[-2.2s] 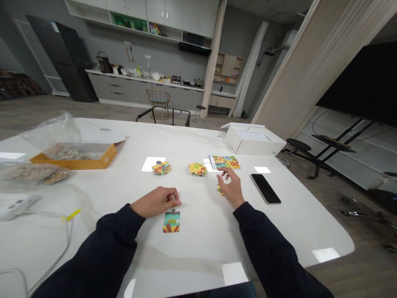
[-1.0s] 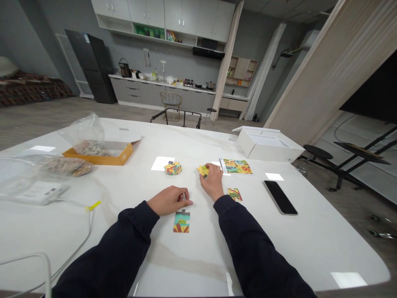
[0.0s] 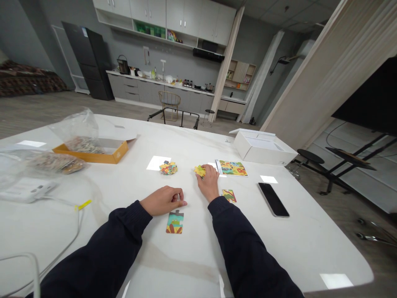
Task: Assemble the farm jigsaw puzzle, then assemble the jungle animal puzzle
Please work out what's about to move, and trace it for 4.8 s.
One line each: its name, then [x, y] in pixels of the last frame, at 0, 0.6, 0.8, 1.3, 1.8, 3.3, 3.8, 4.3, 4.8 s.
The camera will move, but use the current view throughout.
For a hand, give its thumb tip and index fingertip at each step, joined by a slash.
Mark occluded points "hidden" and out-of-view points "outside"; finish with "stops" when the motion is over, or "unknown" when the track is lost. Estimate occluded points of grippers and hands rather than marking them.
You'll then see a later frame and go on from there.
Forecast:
yellow puzzle piece with green plant: [200, 171] [208, 192] [210, 217] [205, 223] stops
puzzle piece with orange tail and yellow leaves: hidden [204, 172] [204, 172] [204, 172] [204, 172] [204, 171] [225, 200] [230, 219] [235, 220]
left hand: [187, 203]/[181, 203] [187, 206]/[181, 204] [187, 206]/[181, 204] [187, 206]/[182, 203] [184, 218]/[181, 207] [185, 213]/[181, 207] [187, 211]/[181, 206] stops
right hand: [200, 174]/[201, 169] [207, 199]/[209, 188] [209, 225]/[210, 213] [204, 237]/[203, 220] [206, 235]/[203, 221] [207, 174]/[209, 167] [226, 208]/[228, 195] [233, 229]/[234, 210] [239, 229]/[240, 214]

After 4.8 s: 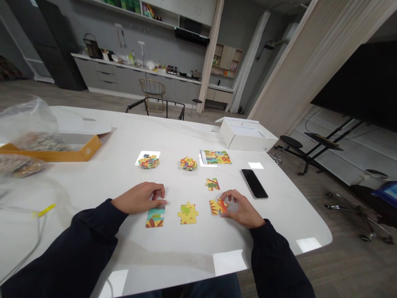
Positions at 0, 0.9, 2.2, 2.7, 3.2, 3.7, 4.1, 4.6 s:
puzzle piece with orange tail and yellow leaves: [218, 207] [217, 211] [218, 205] [225, 200] [224, 200] [222, 202] [221, 201] [224, 192]
puzzle piece with green leaves and brown branch: [213, 184] [213, 184] [213, 184] [213, 184] [213, 184] [213, 184] [214, 183] [219, 175]
right hand: [221, 215]/[223, 201] [222, 217]/[222, 204] [221, 216]/[222, 197] [221, 207]/[226, 194] [223, 206]/[225, 194] [221, 210]/[224, 196] [219, 200]/[213, 187] [222, 188]/[219, 174]

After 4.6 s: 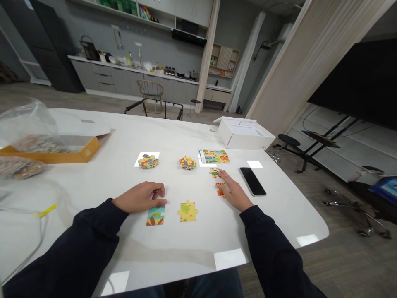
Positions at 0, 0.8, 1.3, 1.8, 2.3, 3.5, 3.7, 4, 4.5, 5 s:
puzzle piece with orange tail and yellow leaves: [221, 190] [222, 189] [221, 226] [222, 208] [225, 212] stops
multicolored puzzle piece with purple patch: [187, 162] [187, 162] [187, 162] [187, 162] [187, 162] [213, 176] [226, 189] [227, 186] [227, 185] [232, 191]
right hand: [219, 186]/[217, 173] [218, 198]/[217, 182] [227, 218]/[225, 202] [228, 217]/[223, 203] [230, 219]/[224, 209] [214, 183]/[209, 170] [231, 194]/[225, 182] [227, 190]/[228, 180] [229, 191]/[229, 180] [235, 197]/[234, 188]

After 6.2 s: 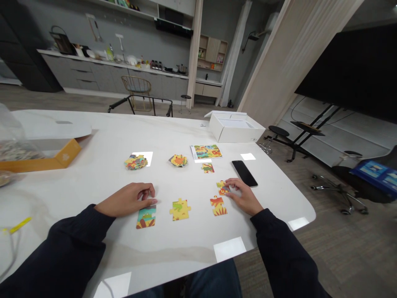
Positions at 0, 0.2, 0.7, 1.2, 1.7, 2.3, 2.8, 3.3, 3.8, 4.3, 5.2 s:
orange lion puzzle piece: [179, 160] [179, 160] [179, 160] [179, 160] [179, 160] [177, 160] [189, 178] [195, 186] [196, 186] [199, 188] [203, 186]
right hand: [226, 192]/[225, 185] [227, 192]/[225, 187] [229, 193]/[225, 186] [228, 193]/[226, 186] [230, 190]/[227, 181] [173, 164]/[178, 158] [191, 184]/[187, 166] [202, 193]/[199, 178] [202, 192]/[199, 180] [203, 194]/[197, 179] [204, 187]/[203, 176]

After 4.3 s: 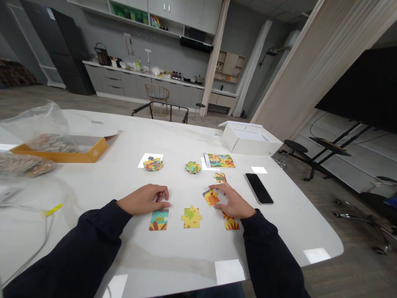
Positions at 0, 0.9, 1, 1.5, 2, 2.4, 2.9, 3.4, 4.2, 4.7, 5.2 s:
orange lion puzzle piece: [211, 197] [216, 196] [217, 196] [213, 193] [213, 189] [254, 199] [250, 220] [247, 218] stops
right hand: [215, 204]/[210, 188] [217, 196]/[217, 185] [219, 200]/[217, 187] [218, 199]/[214, 185] [215, 196]/[215, 184] [254, 207]/[256, 194] [255, 230]/[252, 215] [251, 229]/[246, 214] [250, 227]/[242, 217] [245, 223]/[241, 216] [246, 224]/[237, 210]

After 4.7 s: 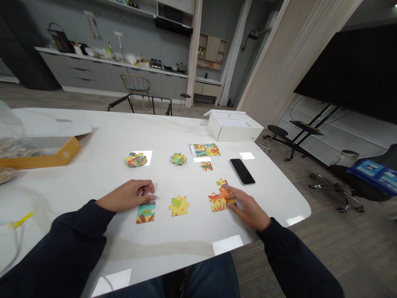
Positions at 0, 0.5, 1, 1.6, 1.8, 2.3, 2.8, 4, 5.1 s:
green and turquoise puzzle piece: [178, 158] [178, 158] [178, 158] [178, 158] [178, 158] [178, 158] [163, 178] [160, 180] [163, 209]
left hand: [156, 197]/[152, 195] [156, 197]/[152, 195] [156, 197]/[151, 195] [156, 197]/[151, 195] [155, 198]/[151, 195] [153, 198]/[150, 195] [155, 184]/[152, 185] [159, 189]/[157, 174] [162, 225]/[165, 207]
right hand: [229, 204]/[225, 198] [230, 204]/[222, 193] [229, 203]/[222, 196] [230, 202]/[224, 192] [222, 186]/[218, 174] [177, 164]/[178, 154] [156, 185]/[159, 169] [159, 176]/[169, 181] [176, 206]/[179, 198]

